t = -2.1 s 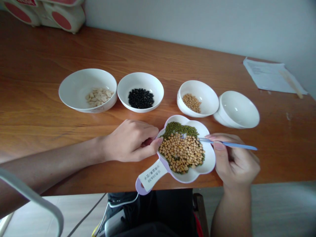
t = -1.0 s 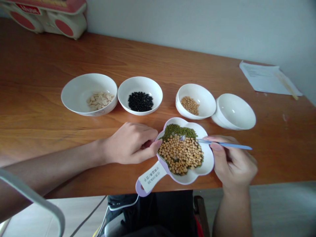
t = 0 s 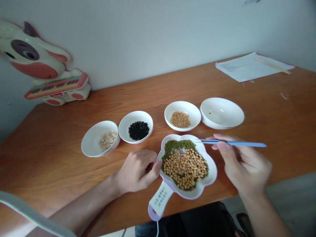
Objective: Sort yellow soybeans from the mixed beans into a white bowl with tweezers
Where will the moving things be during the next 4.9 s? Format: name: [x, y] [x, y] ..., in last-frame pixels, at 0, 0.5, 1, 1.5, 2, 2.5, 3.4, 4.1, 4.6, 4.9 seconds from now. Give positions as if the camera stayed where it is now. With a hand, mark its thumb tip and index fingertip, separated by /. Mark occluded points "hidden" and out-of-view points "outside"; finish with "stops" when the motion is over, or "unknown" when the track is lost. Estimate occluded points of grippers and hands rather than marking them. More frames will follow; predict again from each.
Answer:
blue tweezers: [231, 143] [210, 150] [206, 151] [207, 150] [208, 152] [207, 152] [206, 152] [218, 126] [205, 146] [200, 148]
right hand: [216, 145]/[214, 136] [204, 152]/[200, 150] [201, 153]/[197, 152] [201, 153]/[198, 152] [203, 155]/[200, 153] [202, 155]/[199, 154] [200, 155]/[196, 152] [206, 132]/[201, 124] [198, 148]/[194, 145] [194, 150]/[189, 148]

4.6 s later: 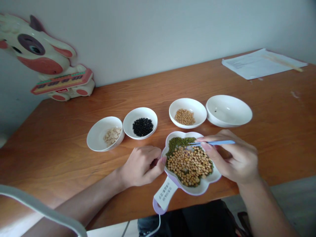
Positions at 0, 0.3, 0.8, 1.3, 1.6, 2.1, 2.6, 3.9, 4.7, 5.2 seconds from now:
blue tweezers: [211, 143] [206, 144] [204, 144] [215, 103] [222, 111] [207, 135] [197, 141] hidden [199, 143] [201, 143]
white and purple flower-shaped dish of mixed beans: [191, 163] [190, 162] [191, 163] [191, 162] [187, 160] [180, 159] stops
left hand: [165, 159]/[155, 167] [165, 158]/[155, 168] [165, 159]/[155, 167] [165, 159]/[154, 167] [159, 153]/[150, 163] [153, 157]/[147, 160] stops
right hand: [204, 145]/[200, 142] [200, 147]/[195, 144] [198, 146]/[192, 145] [206, 109]/[201, 107] [209, 115]/[203, 112] [198, 137]/[193, 135] [193, 144]/[186, 142] unknown

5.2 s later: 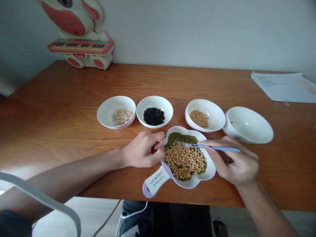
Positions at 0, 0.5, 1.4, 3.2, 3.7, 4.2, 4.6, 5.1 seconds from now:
blue tweezers: [214, 148] [216, 147] [218, 145] [246, 132] [223, 149] [219, 148] [239, 131] [221, 149]

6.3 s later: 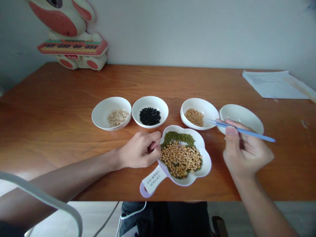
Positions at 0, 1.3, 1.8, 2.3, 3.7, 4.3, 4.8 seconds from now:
blue tweezers: [240, 130] [244, 132] [213, 146] [210, 146] [240, 129] [206, 144] [208, 143]
right hand: [224, 130]/[224, 121] [226, 131]/[225, 121] [205, 145]/[201, 142] [203, 146]/[198, 143] [228, 130]/[228, 119] [199, 143]/[194, 140] [202, 142]/[196, 139]

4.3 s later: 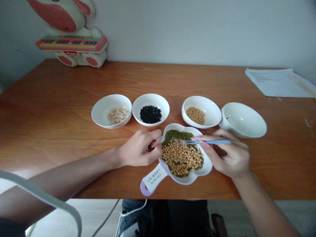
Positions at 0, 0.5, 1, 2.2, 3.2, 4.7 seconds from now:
blue tweezers: [207, 142] [210, 141] [237, 135] [208, 145] [246, 127] [247, 123]
right hand: [201, 142]/[195, 138] [203, 141]/[197, 137] [219, 136]/[219, 125] [199, 146]/[194, 141] [230, 132]/[228, 121] [230, 127]/[233, 115]

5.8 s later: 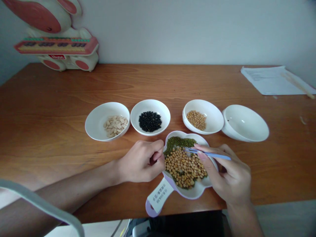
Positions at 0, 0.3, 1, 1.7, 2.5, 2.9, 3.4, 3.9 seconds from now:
blue tweezers: [208, 154] [209, 153] [206, 154] [203, 155] [197, 153] [197, 153] [198, 152] hidden

